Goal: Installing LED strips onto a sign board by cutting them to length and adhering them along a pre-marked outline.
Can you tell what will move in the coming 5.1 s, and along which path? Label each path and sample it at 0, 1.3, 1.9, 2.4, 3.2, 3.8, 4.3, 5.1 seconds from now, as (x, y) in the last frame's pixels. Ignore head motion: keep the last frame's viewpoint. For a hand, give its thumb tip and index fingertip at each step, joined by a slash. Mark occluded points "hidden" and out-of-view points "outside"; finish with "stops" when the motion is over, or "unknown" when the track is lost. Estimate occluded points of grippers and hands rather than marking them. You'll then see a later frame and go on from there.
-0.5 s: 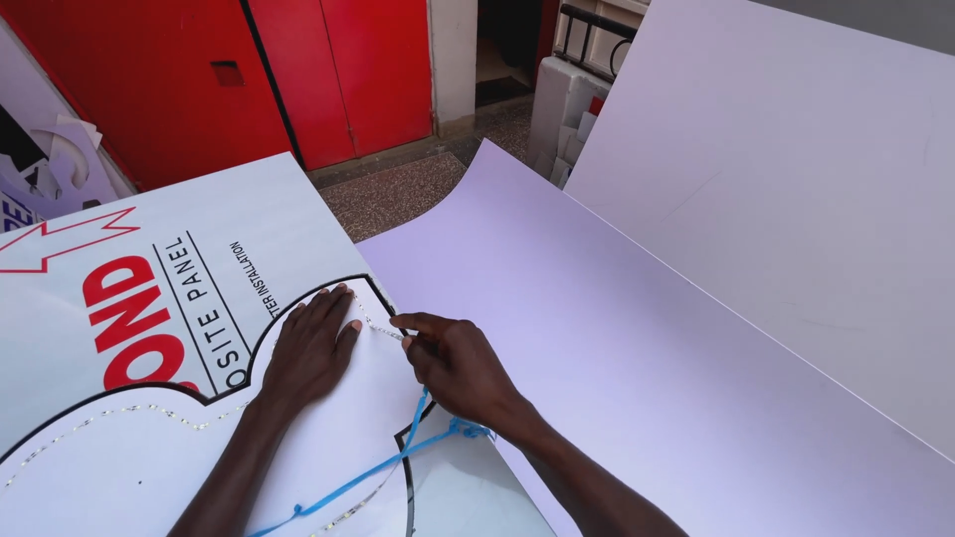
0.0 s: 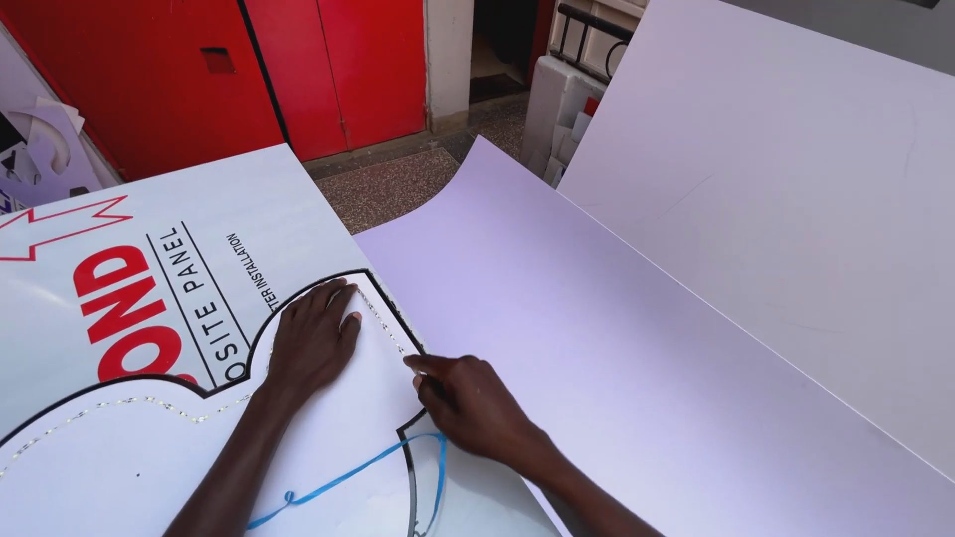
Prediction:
white LED strip: (386, 330) (387, 309) (387, 343) (392, 343) (405, 362) (414, 378) (425, 399) (437, 426)
blue adhesive backing ribbon: (355, 471) (358, 477) (364, 492) (364, 492) (364, 492) (364, 492) (364, 492) outside
left hand: (356, 314)/(354, 291) (350, 298)/(356, 297) (347, 302)/(356, 301) (355, 302)/(356, 302) (393, 334)/(374, 308) (422, 365)/(392, 329) (423, 371)/(392, 338) (432, 402)/(424, 409)
right hand: (426, 379)/(406, 362) (427, 323)/(402, 316) (430, 411)/(413, 384) (434, 417)/(419, 381) (433, 412)/(420, 393) (438, 423)/(424, 394) (365, 255)/(366, 136) (455, 464)/(441, 443)

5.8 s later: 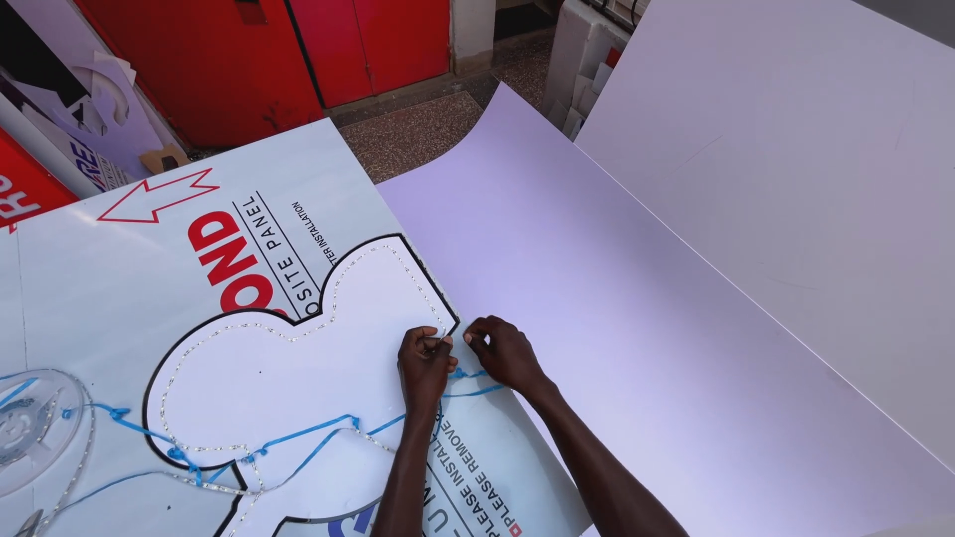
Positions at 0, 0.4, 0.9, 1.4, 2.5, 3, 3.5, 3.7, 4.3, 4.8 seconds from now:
white LED strip: (446, 342) (449, 341) (448, 332) (440, 331) (432, 331) (426, 337) (416, 342) (410, 347) stops
left hand: (446, 339)/(438, 333) (441, 333)/(431, 326) (440, 333)/(437, 320) (438, 344)/(438, 337) (424, 341)/(433, 332) (416, 337)/(410, 339) (408, 351)/(407, 340) (397, 352)/(402, 353) (400, 359)/(404, 356) (412, 366)/(412, 356)
right hand: (470, 337)/(465, 340) (457, 327)/(447, 321) (456, 327)/(440, 326) (445, 316)/(431, 318) (436, 329)/(431, 320) (444, 330)/(434, 331) (452, 341)/(427, 339) (450, 342)/(425, 340) (449, 350)/(414, 349) (441, 351)/(418, 351)

